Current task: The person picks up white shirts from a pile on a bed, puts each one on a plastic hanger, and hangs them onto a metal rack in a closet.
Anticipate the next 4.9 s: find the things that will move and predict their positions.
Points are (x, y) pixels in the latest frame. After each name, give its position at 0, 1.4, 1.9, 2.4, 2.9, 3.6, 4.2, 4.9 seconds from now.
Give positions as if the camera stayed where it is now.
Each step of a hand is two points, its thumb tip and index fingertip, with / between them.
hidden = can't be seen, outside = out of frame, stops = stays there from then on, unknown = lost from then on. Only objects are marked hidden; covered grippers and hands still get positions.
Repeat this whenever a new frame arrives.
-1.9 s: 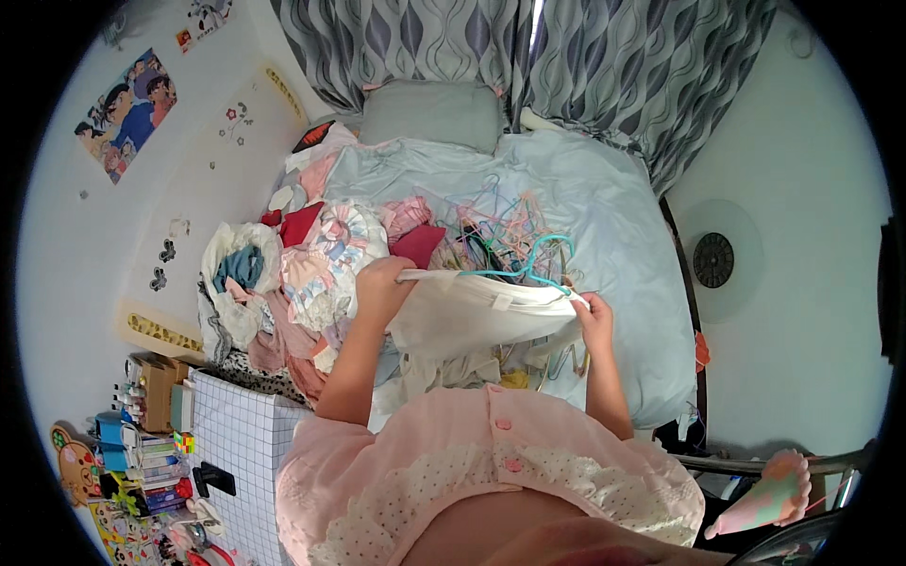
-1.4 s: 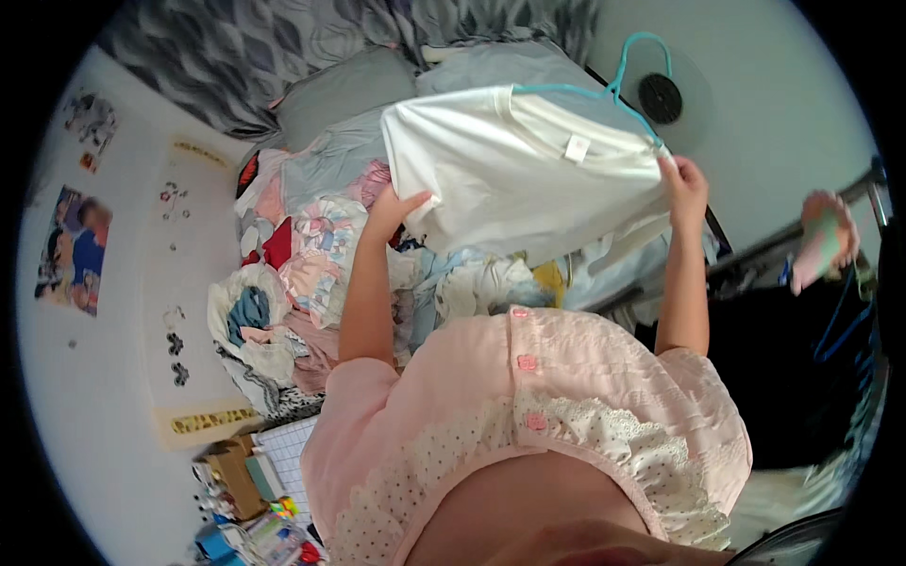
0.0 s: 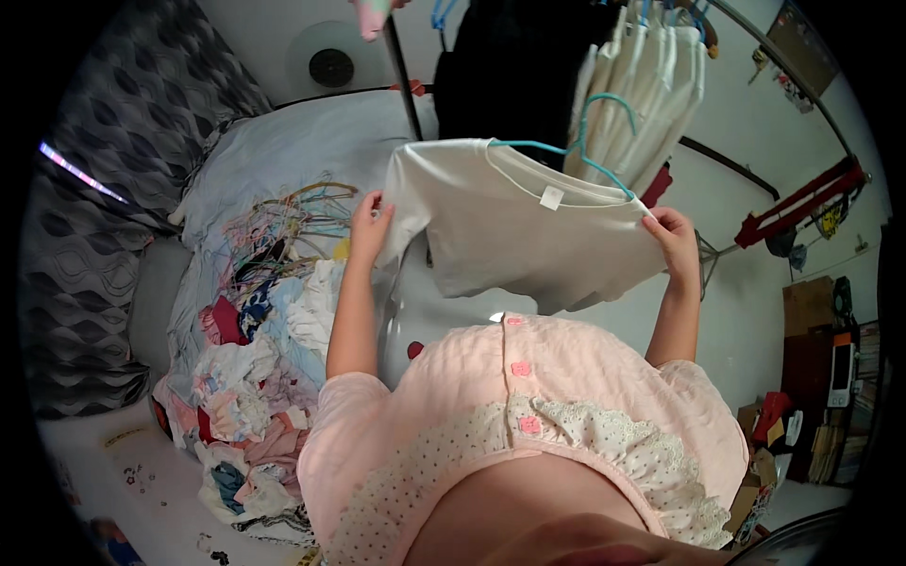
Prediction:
white t-shirt: (521, 233) (552, 231) (581, 235) (569, 224) (556, 238) (557, 268) (553, 284) (566, 262)
turquoise plastic hanger: (578, 149) (580, 209) (570, 206) (550, 191) (514, 204) (546, 232) (534, 232) (591, 200)
left hand: (391, 207)/(386, 200) (481, 177)/(494, 182) (576, 212)/(574, 196) (545, 195)/(546, 199) (499, 196)/(500, 197) (531, 215)/(531, 218) (530, 214)/(528, 211) (510, 215)/(506, 206)
right hand: (645, 219)/(644, 220) (625, 194)/(620, 194) (605, 186)/(585, 178) (616, 228)/(616, 207) (642, 234)/(639, 231) (626, 250)/(615, 241) (589, 260)/(590, 256) (644, 234)/(644, 231)

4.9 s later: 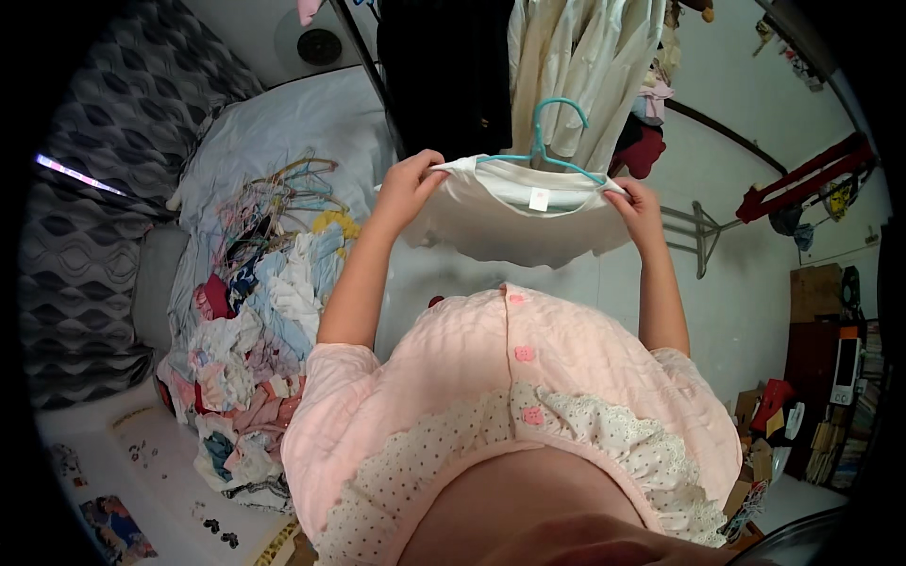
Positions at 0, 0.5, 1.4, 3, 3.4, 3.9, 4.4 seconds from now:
white t-shirt: (512, 224) (518, 230) (510, 229) (685, 148) (678, 107) (667, 39) (657, 15)
turquoise plastic hanger: (538, 156) (548, 163) (543, 166) (696, 97) (720, 68) outside outside
left hand: (445, 176)/(442, 168) (442, 181)/(440, 171) (451, 174)/(444, 167) (683, 136)/(680, 129) (705, 125)/(703, 105) (658, 41)/(662, 20) (659, 47)/(663, 25)
right hand: (607, 193)/(609, 190) (598, 191)/(600, 185) (611, 213)/(620, 214) (665, 168)/(663, 160) (683, 143)/(685, 124) (679, 55)/(677, 38) (662, 35)/(659, 21)

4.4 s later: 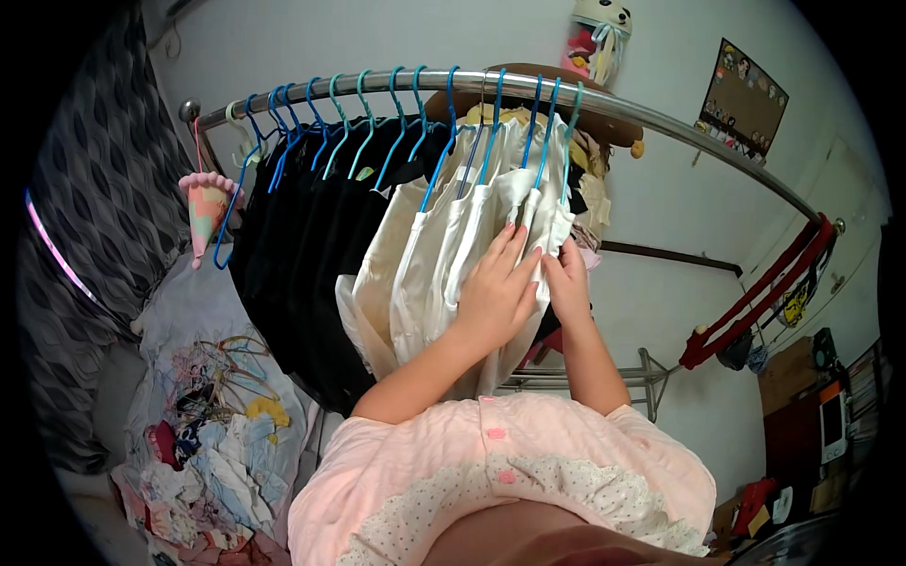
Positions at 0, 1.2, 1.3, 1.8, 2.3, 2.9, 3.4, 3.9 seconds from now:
white t-shirt: (552, 212) (546, 273) (546, 273) (546, 273) hidden hidden hidden hidden
white collared blouse: (226, 470) (226, 470) (226, 470) (226, 470) (226, 470) (226, 470) (241, 468) (250, 474)
left hand: (532, 286)/(539, 252) (471, 408)/(461, 378) (446, 426)/(433, 397) unknown
right hand: (548, 254)/(547, 231) (481, 406)/(500, 372) (462, 424)/(474, 390) (338, 469)/(320, 439) (267, 468)/(248, 442) (236, 437)/(221, 419) (239, 454)/(228, 442) (250, 465)/(252, 456)

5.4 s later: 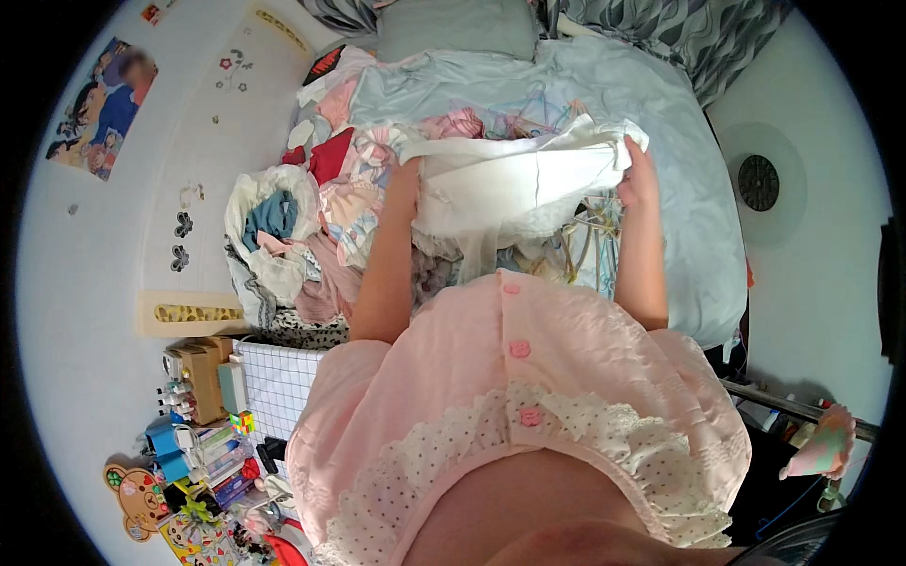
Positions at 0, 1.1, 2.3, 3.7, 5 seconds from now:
white collared blouse: (517, 184) (515, 207) (500, 217) (515, 238) (529, 240)
left hand: (424, 156)/(423, 152) (472, 168)/(476, 158) (458, 188)/(448, 174) (516, 210)/(510, 185) (477, 216)/(481, 202)
right hand: (625, 138)/(621, 131) (562, 190)/(562, 170) (535, 187)/(533, 188) (532, 183)/(531, 187) (595, 216)/(587, 210)

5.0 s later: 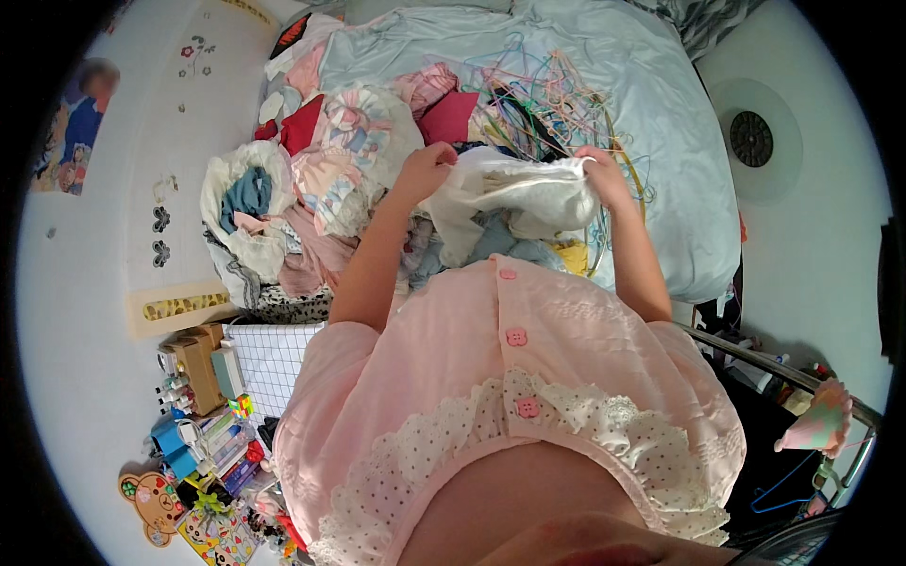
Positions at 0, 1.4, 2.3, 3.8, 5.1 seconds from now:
white collared blouse: (510, 195) (491, 202) (498, 202) (503, 193) (497, 191)
left hand: (453, 173)/(457, 159) (496, 169)/(491, 159) (492, 163)/(489, 155) (490, 161)/(493, 156) (496, 149)/(487, 147)
right hand: (580, 168)/(570, 162) (518, 171)/(512, 166) (503, 168)/(509, 164) (517, 154)/(512, 148) (509, 145)/(511, 149)

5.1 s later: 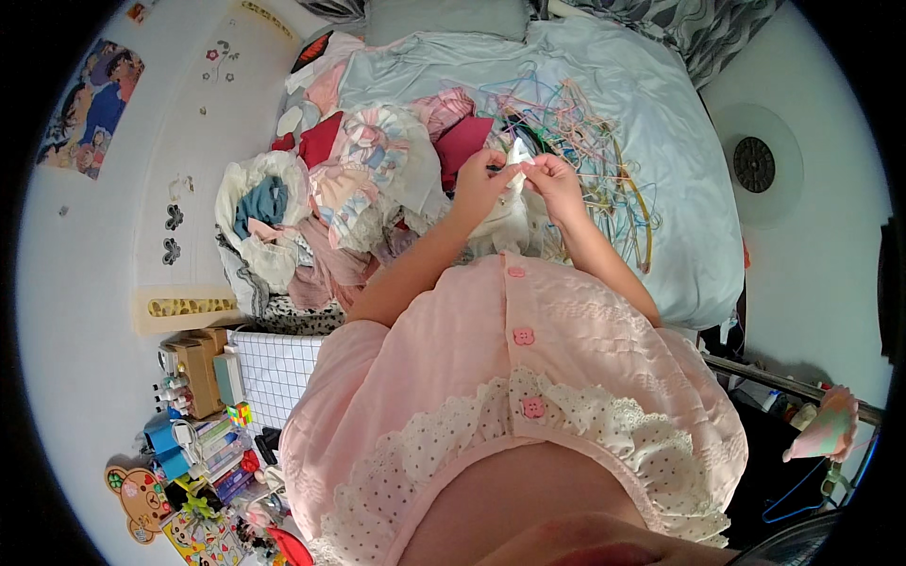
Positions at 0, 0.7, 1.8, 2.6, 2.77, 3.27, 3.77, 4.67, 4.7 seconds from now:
left hand: (513, 169)/(505, 167) (506, 169)/(501, 169) (512, 169)/(504, 169) (504, 163)/(508, 158) (500, 166)/(503, 164) (527, 187)/(519, 166) (507, 172)/(506, 176) stops
right hand: (525, 165)/(527, 169) (519, 173)/(527, 166) (529, 176)/(533, 169) (518, 183)/(523, 170) (516, 185)/(524, 181) (527, 170)/(522, 171) (520, 178)/(529, 172) stops

